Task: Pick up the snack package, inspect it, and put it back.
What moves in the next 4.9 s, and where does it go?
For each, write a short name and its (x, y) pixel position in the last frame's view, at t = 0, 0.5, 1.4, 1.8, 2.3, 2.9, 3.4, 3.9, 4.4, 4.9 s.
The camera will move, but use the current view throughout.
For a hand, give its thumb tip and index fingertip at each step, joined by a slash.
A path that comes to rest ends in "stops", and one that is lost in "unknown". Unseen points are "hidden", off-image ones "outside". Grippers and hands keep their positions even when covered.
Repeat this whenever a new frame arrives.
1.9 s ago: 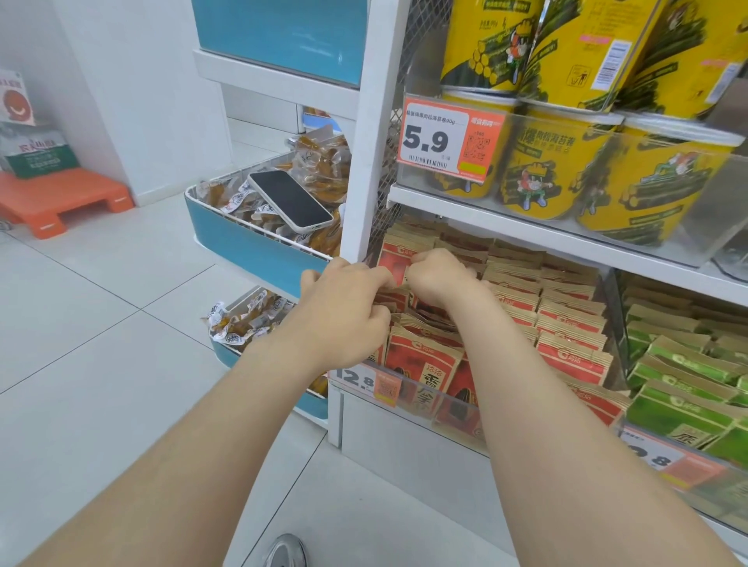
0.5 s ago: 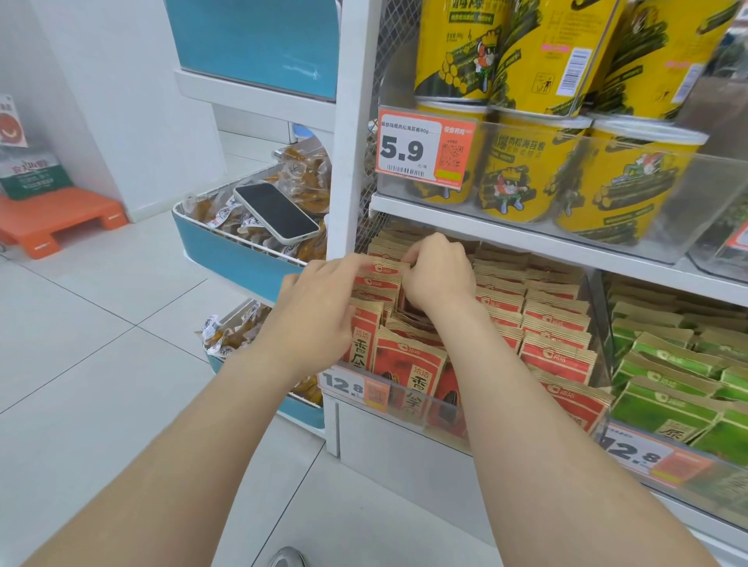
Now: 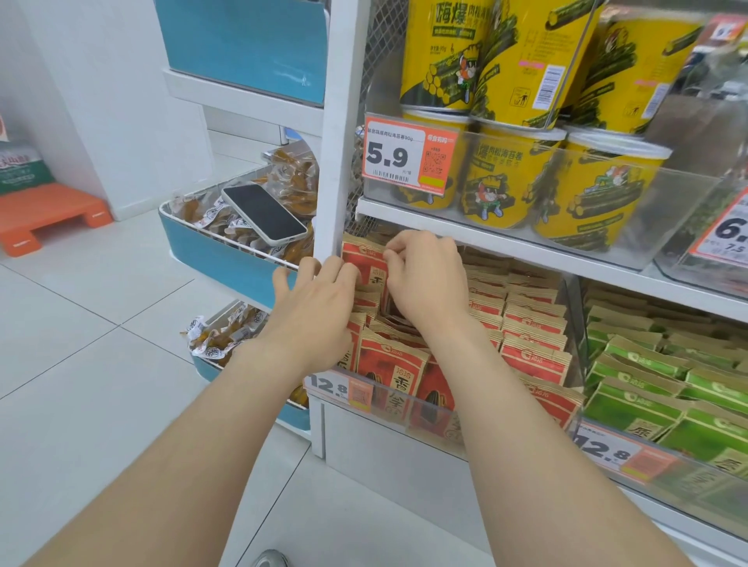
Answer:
red sunflower seed packet: (367, 267) (420, 243) (486, 369) (511, 369) (468, 319) (525, 279) (508, 296) (505, 340) (509, 384) (513, 385)
left hand: (333, 317)/(353, 286) (342, 324)/(369, 289) (481, 283)/(483, 303) (498, 297)/(510, 333) (443, 263)/(452, 296) (514, 298)/(518, 336) (516, 276)/(495, 319) (462, 289)/(496, 307) (521, 322)/(493, 305) (491, 308)/(490, 328)
right hand: (391, 248)/(387, 247) (473, 215)/(478, 221) (519, 299)/(493, 316) (536, 304)/(520, 315) (473, 355)/(491, 332) (538, 285)/(498, 324) (504, 322)/(509, 372) (537, 297)/(532, 291) (532, 309)/(537, 355) (540, 303)/(545, 353)

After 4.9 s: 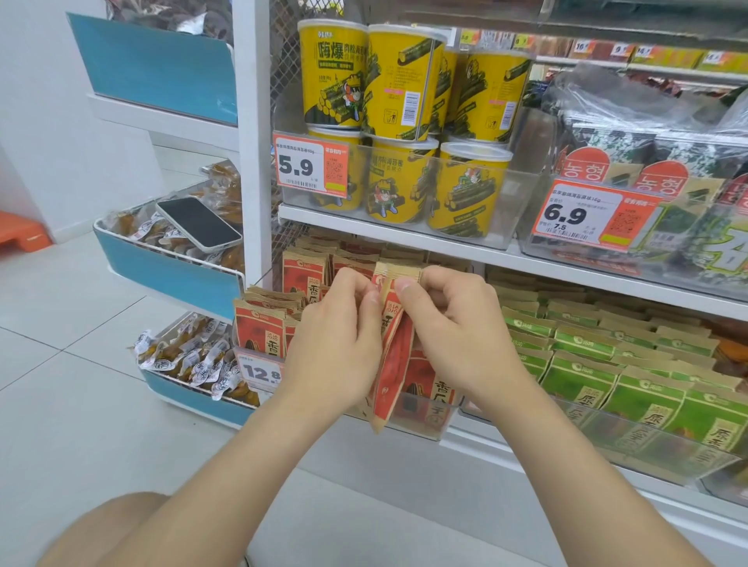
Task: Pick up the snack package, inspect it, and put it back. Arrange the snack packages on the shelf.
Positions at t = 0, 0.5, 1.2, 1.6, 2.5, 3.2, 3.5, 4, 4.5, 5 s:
red sunflower seed packet: (392, 345) (391, 283) (391, 283) (387, 284) (380, 318) (383, 296) (384, 281) (385, 271) (389, 269) (360, 333)
left hand: (374, 286)/(375, 303) (387, 294)/(369, 301) (395, 329)/(369, 314) (386, 325)/(369, 314) (385, 300)/(377, 305) (393, 291)/(380, 304) (392, 295)/(375, 340) (390, 308)/(383, 340) (373, 308)/(373, 326) (370, 273)/(358, 283)
right hand: (402, 277)/(414, 318) (399, 288)/(387, 289) (400, 317)/(394, 291) (390, 314)/(387, 292) (384, 330)/(383, 315) (392, 312)/(407, 345) (390, 316)/(392, 341) (394, 306)/(401, 336) (394, 302)/(404, 336) (359, 360)/(381, 387)

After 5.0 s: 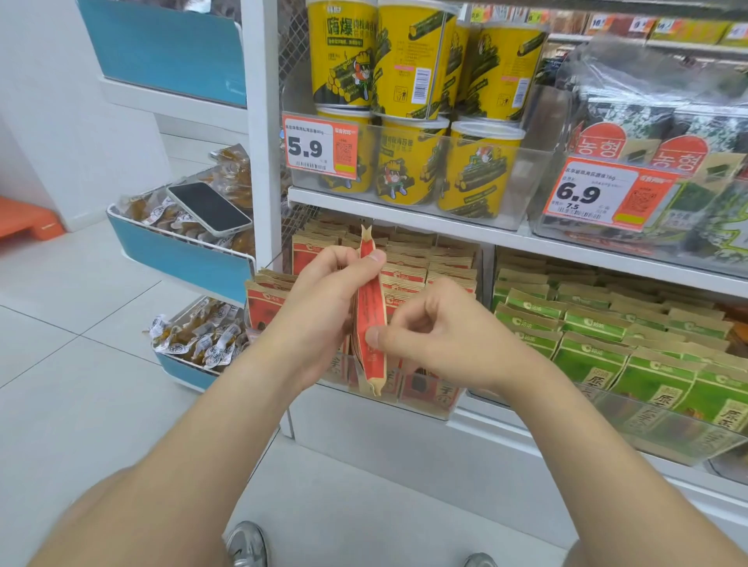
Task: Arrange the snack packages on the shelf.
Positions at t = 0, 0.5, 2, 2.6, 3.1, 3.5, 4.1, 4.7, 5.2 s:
red sunflower seed packet: (370, 311) (378, 330) (380, 302) (356, 222) (284, 260) hidden hidden hidden hidden
red sunflower seed packet: hidden hidden hidden hidden hidden (309, 261) (301, 249) (302, 224) (356, 230)
left hand: (381, 252)/(368, 262) (388, 263)/(401, 289) (348, 238)/(363, 248) (274, 274)/(288, 259) (279, 272)/(288, 289) (285, 266)/(290, 239) (279, 267)/(285, 269) (279, 260)/(283, 285) (294, 264)/(294, 297)
right hand: (370, 338)/(392, 364) (398, 295)/(395, 309) (387, 275)/(393, 285) (353, 230)/(382, 205) (298, 243)/(300, 263) (333, 239)/(324, 257) (328, 242)/(325, 265) (335, 214)/(323, 200) (396, 206)/(386, 193)

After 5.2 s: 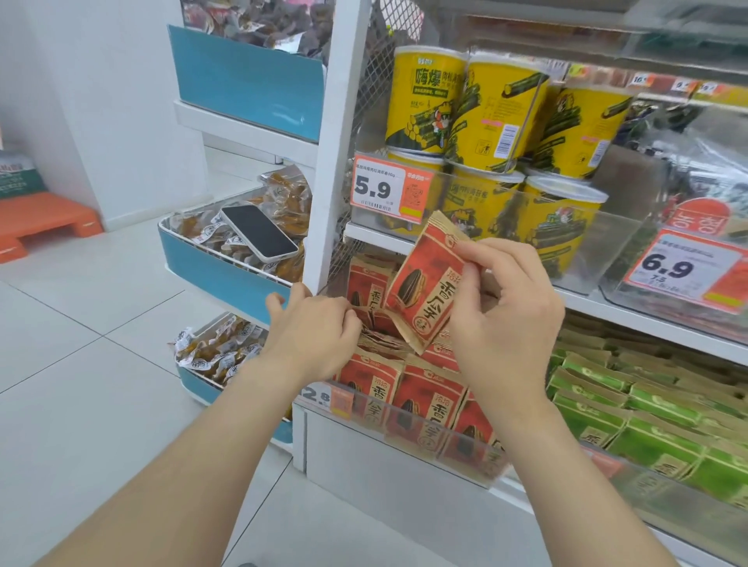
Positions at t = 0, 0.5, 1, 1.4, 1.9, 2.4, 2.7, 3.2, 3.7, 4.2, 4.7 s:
red sunflower seed packet: (428, 282) (463, 325) (459, 359) (444, 386) (450, 375) (443, 334) (496, 311) (481, 296) (477, 306) (470, 301) (486, 287)
left hand: (347, 303)/(341, 337) (401, 273)/(430, 302) (430, 308)/(438, 304) (456, 309)/(461, 344) (457, 293)/(476, 325) (445, 274)/(449, 305) (493, 307)/(474, 350) (462, 306)/(459, 339) (466, 303)/(474, 339) (460, 298)/(462, 334) (475, 321)/(475, 344)
right hand: (476, 262)/(465, 248) (528, 294)/(516, 279) (504, 310)/(476, 319) (467, 331)/(463, 341) (475, 320)/(469, 328) (443, 338)/(459, 333) (507, 297)/(508, 363) (480, 335)/(479, 367) (479, 328)/(477, 352) (464, 354)/(465, 370) (491, 332)/(492, 358)

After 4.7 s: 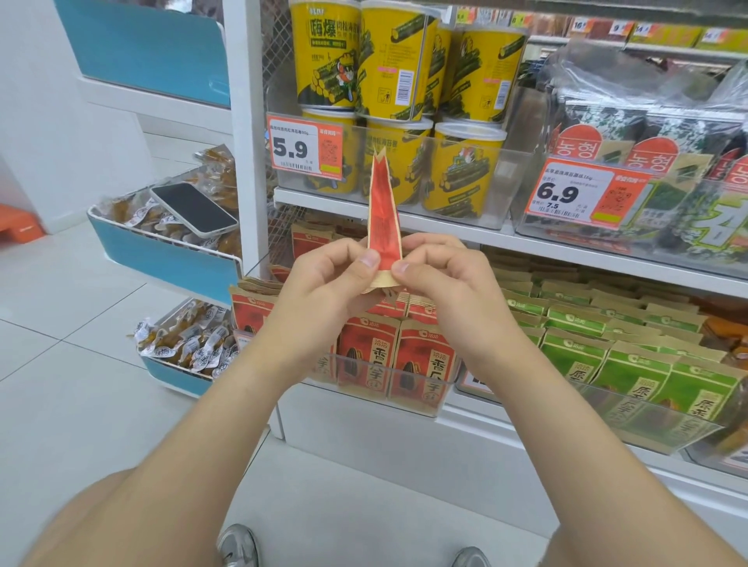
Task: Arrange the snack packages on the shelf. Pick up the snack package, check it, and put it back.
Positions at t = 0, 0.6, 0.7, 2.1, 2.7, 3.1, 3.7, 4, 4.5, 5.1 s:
red sunflower seed packet: (383, 224) (380, 274) (376, 285) (383, 314) (381, 277) (380, 276) (385, 257) (391, 258) (376, 254) (369, 269)
left hand: (378, 257)/(384, 280) (361, 258)/(390, 243) (348, 245)/(386, 251) (361, 256)/(364, 260) (378, 272)/(359, 277) (366, 274)/(358, 275) (352, 292)/(359, 267) (353, 280)/(366, 255) (380, 263)/(361, 275) (362, 252)/(374, 266)
right hand: (391, 265)/(391, 287) (405, 246)/(406, 238) (398, 262)/(399, 263) (379, 277)/(380, 297) (388, 292)/(375, 252) (383, 297)/(384, 255) (396, 289)/(405, 243) (404, 278)/(401, 261) (357, 316)/(380, 249) (378, 299)/(380, 264)

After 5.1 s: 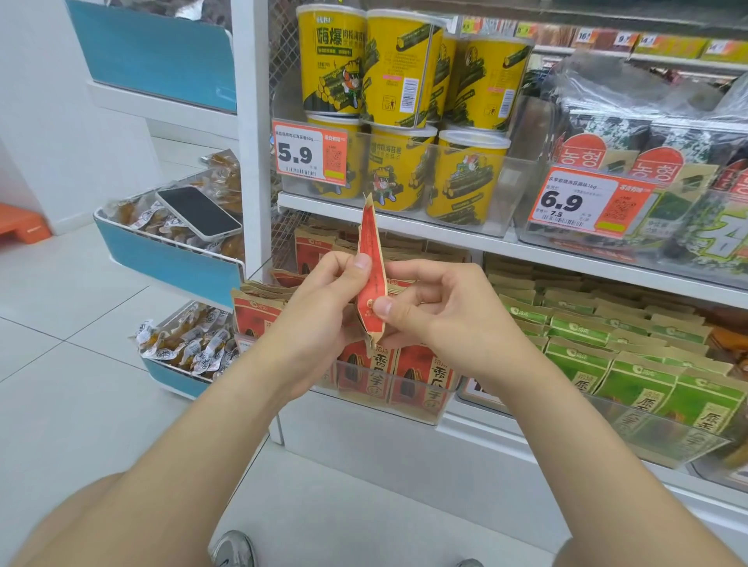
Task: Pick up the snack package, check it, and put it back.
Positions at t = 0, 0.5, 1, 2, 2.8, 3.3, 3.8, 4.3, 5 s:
red sunflower seed packet: (370, 275) (367, 274) (384, 241) (380, 241) (374, 342) (378, 345) (382, 329) (366, 338) (409, 254)
left hand: (364, 257)/(376, 271) (359, 259)/(377, 275) (389, 293)/(386, 317) (386, 301)/(393, 314) (386, 273)/(388, 307) (398, 279)/(393, 307) (354, 265)/(375, 281) (349, 271)/(374, 276) (331, 292)/(348, 303)
right hand: (379, 305)/(382, 270) (373, 326)/(378, 263) (399, 287)/(397, 238) (401, 288)/(391, 244) (402, 280)/(396, 294) (406, 286)/(396, 300) (418, 273)/(407, 287) (405, 267)/(402, 304) (433, 241)/(431, 252)

